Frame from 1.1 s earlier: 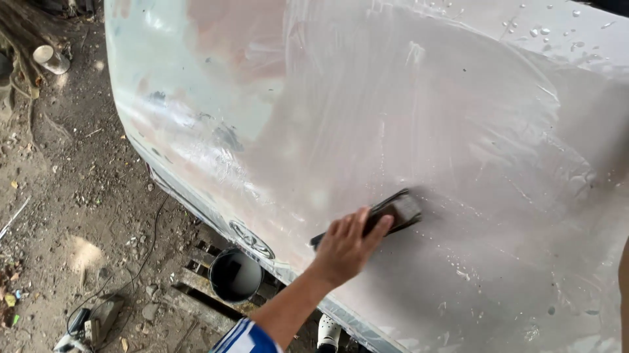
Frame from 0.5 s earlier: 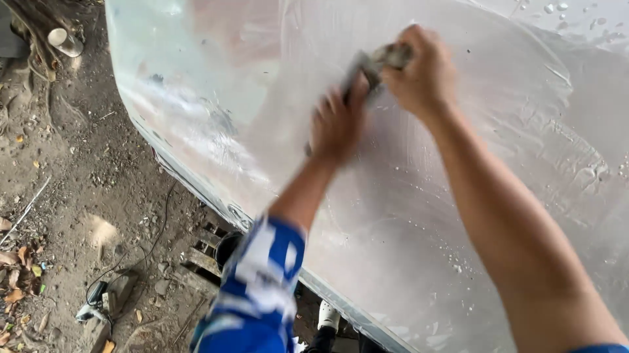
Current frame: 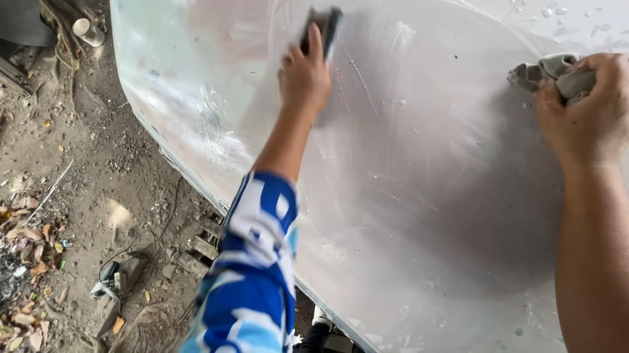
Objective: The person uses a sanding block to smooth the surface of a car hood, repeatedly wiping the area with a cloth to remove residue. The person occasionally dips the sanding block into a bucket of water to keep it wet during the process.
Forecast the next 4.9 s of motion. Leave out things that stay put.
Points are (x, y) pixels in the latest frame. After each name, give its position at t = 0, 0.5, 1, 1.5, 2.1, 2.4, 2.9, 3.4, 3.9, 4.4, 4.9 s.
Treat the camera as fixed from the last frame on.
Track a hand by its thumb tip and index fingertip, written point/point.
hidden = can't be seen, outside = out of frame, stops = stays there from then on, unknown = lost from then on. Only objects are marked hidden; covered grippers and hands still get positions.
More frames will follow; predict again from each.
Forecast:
dark sanding block: (318, 47) (329, 42) (354, 111) (383, 117) (330, 49) (341, 92) (331, 40) (329, 72) (358, 109) (351, 84) (315, 41)
crumpled grey cloth: (554, 77) (541, 72) (540, 71) (537, 75) (540, 76) (542, 80) (541, 76) (542, 84) (545, 75) (543, 83) (543, 80)
left hand: (332, 72)/(316, 35) (341, 72)/(322, 34) (355, 130)/(346, 91) (378, 123)/(378, 84) (342, 77)/(331, 37) (344, 116)/(336, 79) (347, 66)/(334, 26) (339, 94)/(323, 58) (354, 122)/(347, 85) (350, 97)/(345, 61) (335, 66)/(322, 29)
right hand: (558, 97)/(582, 83) (550, 99)/(568, 90) (547, 97)/(562, 88) (545, 97)/(562, 87) (547, 102)/(566, 92) (548, 102)/(568, 92) (546, 102)/(565, 91) (547, 100)/(564, 90) (551, 100)/(566, 91) stops

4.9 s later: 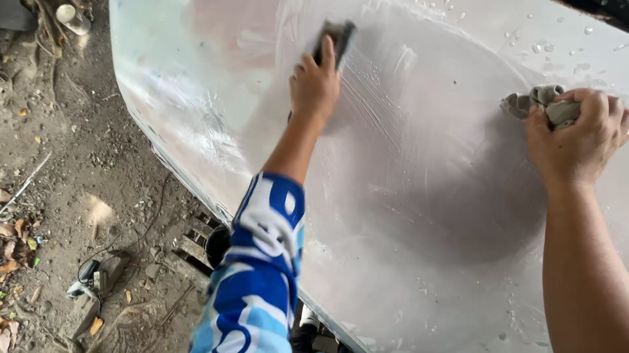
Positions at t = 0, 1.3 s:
dark sanding block: (329, 57) (335, 95)
left hand: (347, 81)/(337, 46) (340, 108)/(326, 73)

